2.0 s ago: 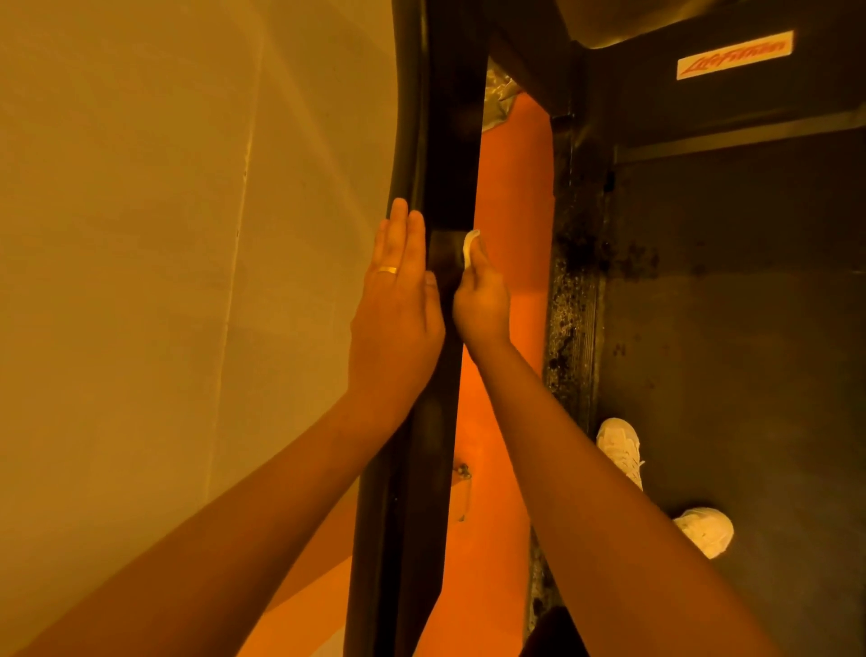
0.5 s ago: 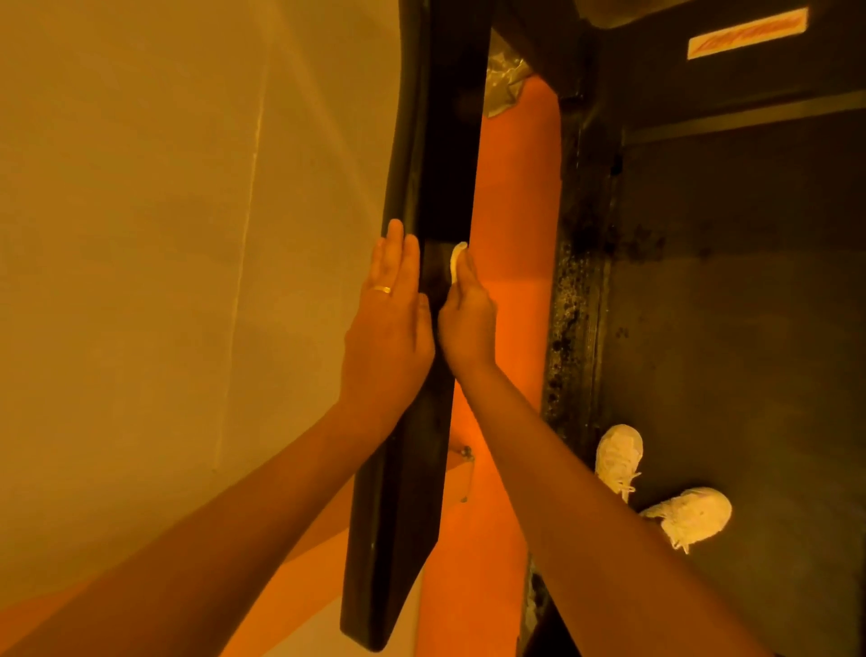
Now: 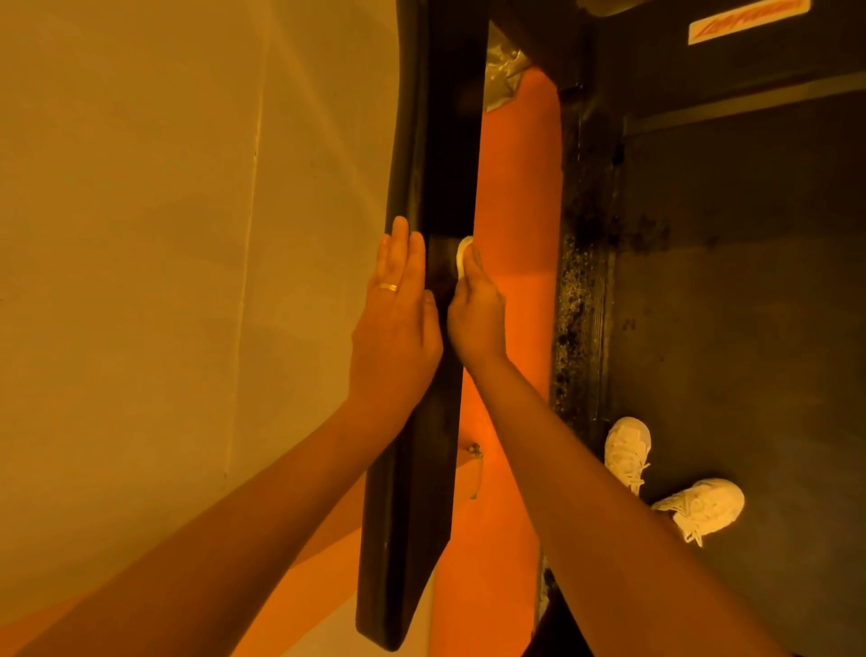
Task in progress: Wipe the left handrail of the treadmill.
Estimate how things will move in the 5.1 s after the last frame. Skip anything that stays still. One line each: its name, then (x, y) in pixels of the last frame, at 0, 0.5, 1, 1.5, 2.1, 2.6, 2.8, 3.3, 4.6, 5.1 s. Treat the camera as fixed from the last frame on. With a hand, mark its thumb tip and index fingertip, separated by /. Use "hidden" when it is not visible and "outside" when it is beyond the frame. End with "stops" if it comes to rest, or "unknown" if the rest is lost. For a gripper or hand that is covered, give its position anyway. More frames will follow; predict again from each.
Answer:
small folded white wipe: (463, 253) (465, 249) (445, 333) (456, 294) (452, 327) (451, 337) (440, 415) (443, 408) (438, 484) (443, 497)
left hand: (422, 294)/(411, 232) (423, 293)/(412, 232) (418, 373)/(400, 317) (415, 421)/(397, 368) (412, 419)/(398, 364) (411, 418)/(399, 359) (414, 419)/(398, 360) (408, 416)/(396, 359) (405, 495)/(378, 442) (402, 494)/(377, 441)
right hand: (460, 284)/(468, 245) (464, 278)/(468, 240) (446, 362)/(449, 318) (455, 323)/(464, 282) (448, 354)/(456, 313) (450, 365)/(451, 326) (434, 441)/(442, 398) (440, 432)/(449, 390) (438, 509)/(443, 466) (440, 525)/(446, 480)

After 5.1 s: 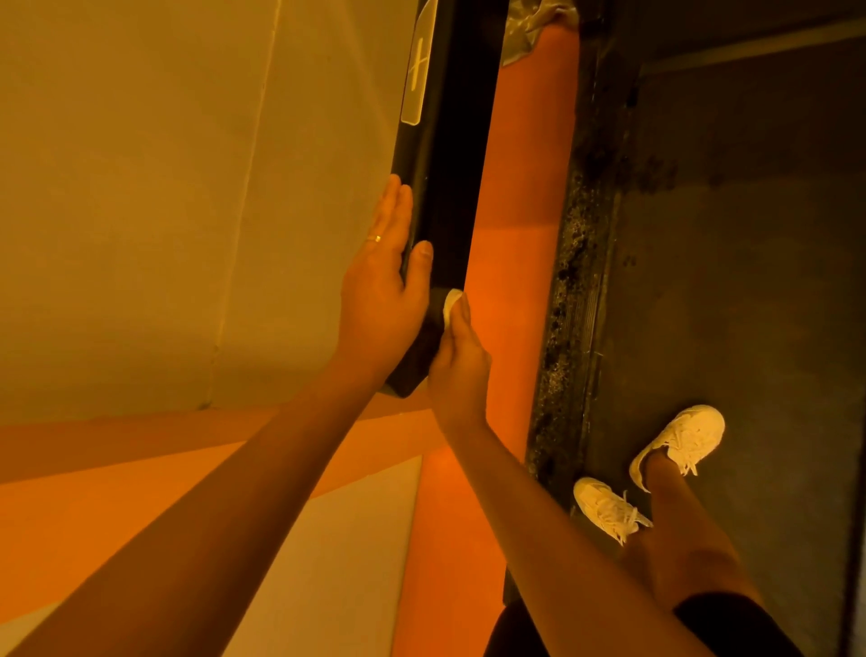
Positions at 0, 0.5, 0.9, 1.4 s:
small folded white wipe: (451, 305) (451, 312) (481, 364) (466, 463)
left hand: (419, 240)/(398, 184) (419, 240)/(400, 185) (412, 317)/(391, 263) (429, 523)/(409, 483)
right hand: (446, 326)/(454, 294) (453, 330)/(468, 290) (495, 360)/(485, 328) (479, 454)/(460, 427)

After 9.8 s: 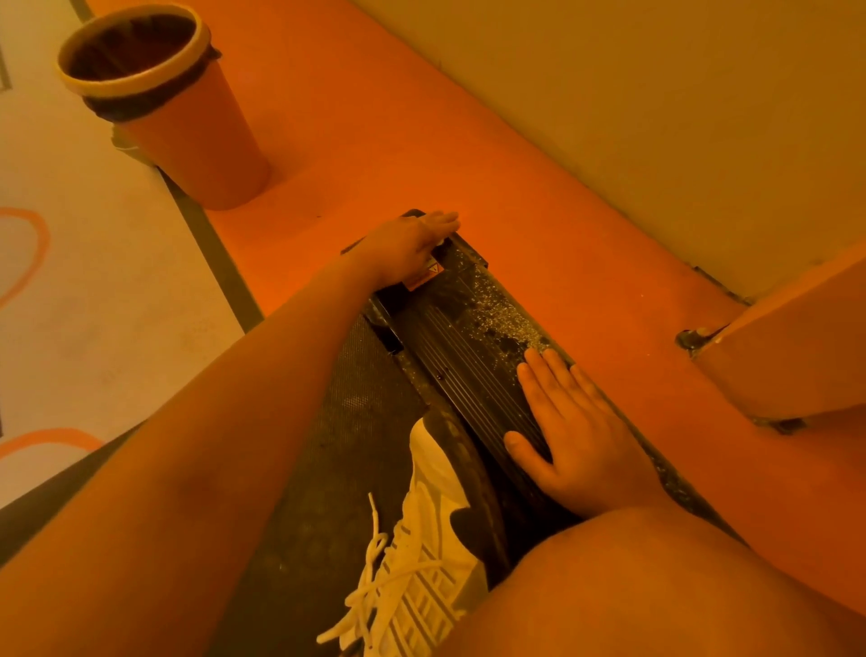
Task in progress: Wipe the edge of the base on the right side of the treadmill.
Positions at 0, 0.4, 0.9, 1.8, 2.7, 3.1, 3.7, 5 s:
small folded white wipe: hidden hidden hidden (417, 302) (441, 358) (451, 368) (466, 400) (488, 280)
left hand: (427, 242)/(456, 217) (395, 260)/(423, 235) (385, 271)/(413, 244) (410, 316)/(417, 291) (421, 369)/(442, 327) (432, 379)/(456, 335) (438, 400)/(475, 370) (474, 282)/(493, 272)

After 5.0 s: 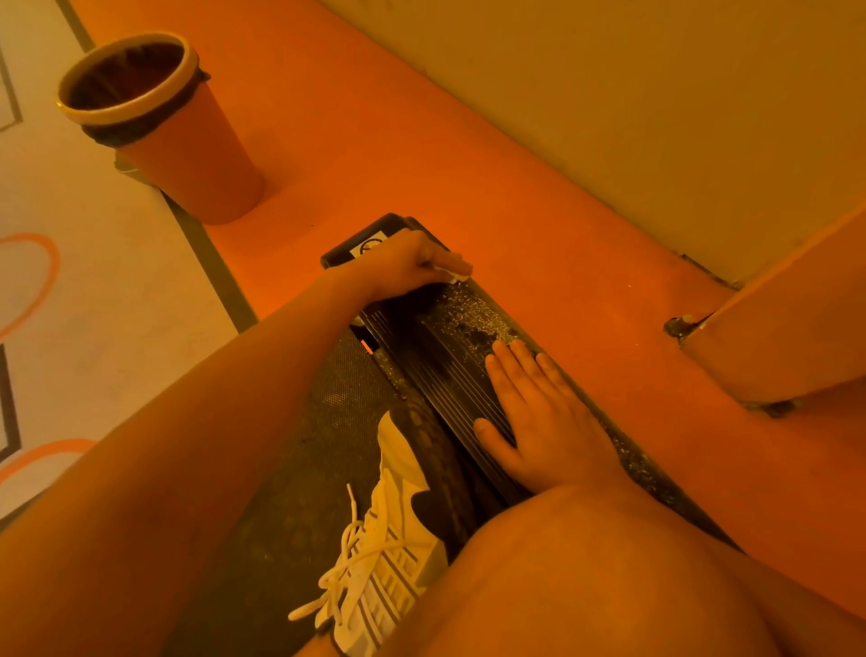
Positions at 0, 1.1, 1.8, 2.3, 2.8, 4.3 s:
small folded white wipe: (456, 276) (465, 281) (411, 255) (418, 242) (383, 285) (377, 292)
left hand: (446, 279)/(465, 269) (445, 299)/(471, 253) (378, 259)/(382, 255) (379, 262)/(374, 232) stops
right hand: (480, 414)/(493, 356) (481, 417)/(492, 359) (453, 274)/(445, 239) (418, 245)/(412, 226) (396, 320)/(387, 267) (371, 343)/(383, 280)

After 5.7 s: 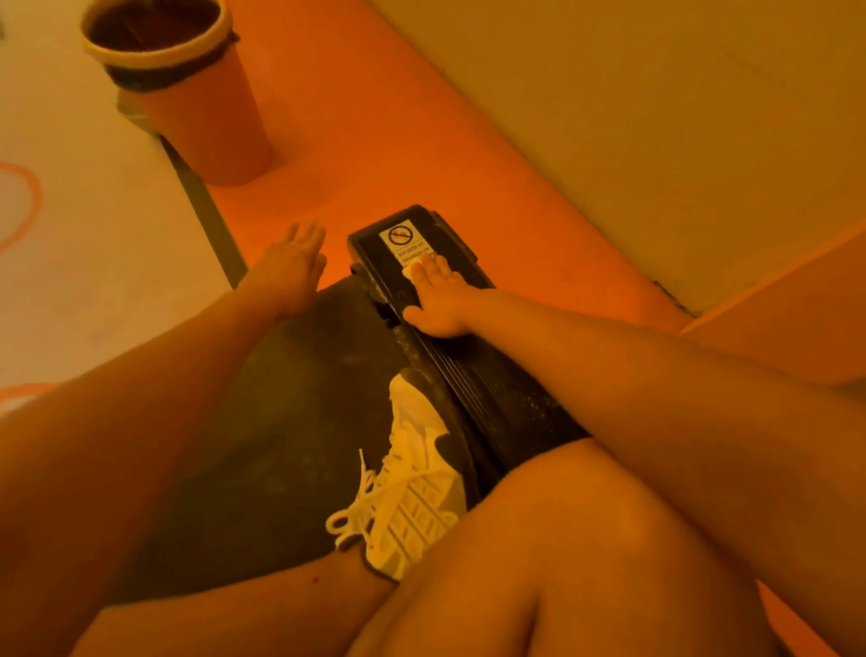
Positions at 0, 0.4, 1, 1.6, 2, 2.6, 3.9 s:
small folded white wipe: (411, 270) (421, 272) (419, 272) (413, 274) (411, 287) (410, 281) (417, 305)
left hand: (325, 262)/(323, 231) (393, 272)/(402, 240) (377, 291)/(400, 250) (417, 257)/(426, 231) (412, 259)/(420, 230) (409, 258)/(422, 227) (425, 244)/(429, 219)
right hand: (404, 312)/(415, 261) (417, 312)/(427, 263) (408, 326)/(429, 267) (406, 313)/(427, 266) (398, 322)/(426, 275) (392, 316)/(427, 272) (388, 342)/(427, 295)

